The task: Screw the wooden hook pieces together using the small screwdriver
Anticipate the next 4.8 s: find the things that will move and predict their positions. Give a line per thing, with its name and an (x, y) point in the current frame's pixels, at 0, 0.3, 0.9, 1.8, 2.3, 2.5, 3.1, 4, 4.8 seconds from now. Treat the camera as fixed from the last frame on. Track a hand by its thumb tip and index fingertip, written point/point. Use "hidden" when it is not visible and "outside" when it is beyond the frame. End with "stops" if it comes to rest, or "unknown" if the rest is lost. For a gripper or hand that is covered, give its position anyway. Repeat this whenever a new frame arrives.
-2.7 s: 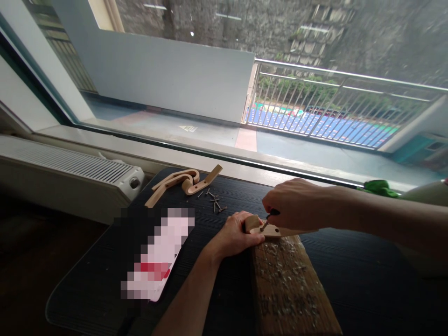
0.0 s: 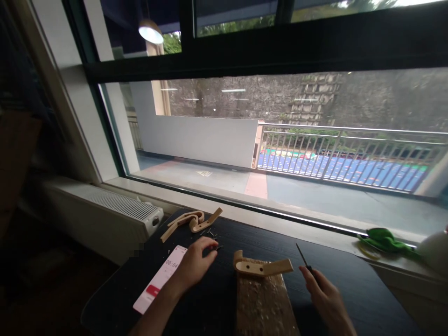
small black-handled screwdriver: (308, 267) (312, 274) (315, 276) (314, 276) (314, 277) (312, 272) (285, 266) (277, 261) (275, 259)
curved wooden hook: (261, 269) (261, 269) (261, 269) (273, 268) (275, 268) (275, 267) (271, 270) (260, 269) (270, 267)
left hand: (215, 250)/(218, 244) (203, 232)/(202, 231) (207, 232)/(205, 232) (268, 265)/(268, 272) (270, 268)/(271, 274) (270, 264)/(271, 269) (268, 265)/(272, 260) (254, 251)/(257, 245) (263, 268)/(259, 271)
right hand: (304, 268)/(300, 271) (305, 278)/(302, 278) (309, 275)/(305, 279) (310, 276)/(304, 280) (309, 277)/(304, 281) (318, 276)/(311, 273) (294, 269)/(290, 276) (285, 259)/(286, 268) (285, 257)/(284, 265)

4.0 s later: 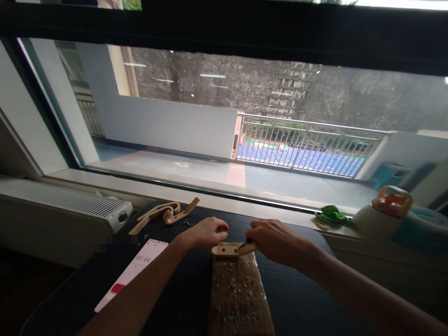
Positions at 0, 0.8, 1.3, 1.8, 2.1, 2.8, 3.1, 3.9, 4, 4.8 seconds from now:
small black-handled screwdriver: (248, 242) (246, 240) (246, 240) (245, 240) (246, 240) (242, 238) (246, 233) (240, 229) stops
curved wooden hook: (233, 251) (242, 248) (242, 248) (237, 251) (242, 249) stops
left hand: (228, 235)/(231, 230) (236, 250)/(233, 252) (238, 250)/(232, 253) (234, 245)/(237, 247) (236, 248)/(239, 251) (239, 247)/(236, 254) stops
right hand: (255, 239)/(255, 247) (255, 237)/(254, 244) (257, 239)/(255, 245) (254, 237)/(252, 244) (255, 239)/(253, 244) (249, 237)/(249, 242) (253, 234)/(241, 228) (243, 231)/(237, 230) (243, 231)/(238, 232) (242, 231)/(240, 233)

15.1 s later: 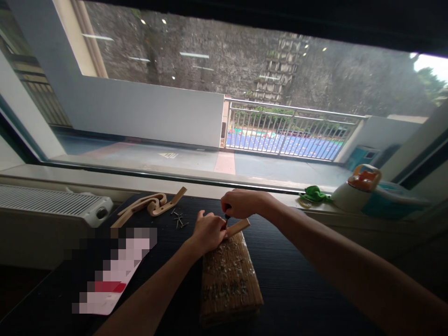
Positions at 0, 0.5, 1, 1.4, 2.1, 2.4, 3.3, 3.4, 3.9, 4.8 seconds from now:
right hand: (232, 214)/(227, 215) (231, 214)/(226, 216) (231, 215)/(225, 216) (231, 215)/(226, 216) (228, 213)/(230, 214) (233, 213)/(225, 215) (228, 210)/(226, 213) (225, 207)/(231, 212) (233, 212)/(228, 214) (230, 211)/(233, 213)

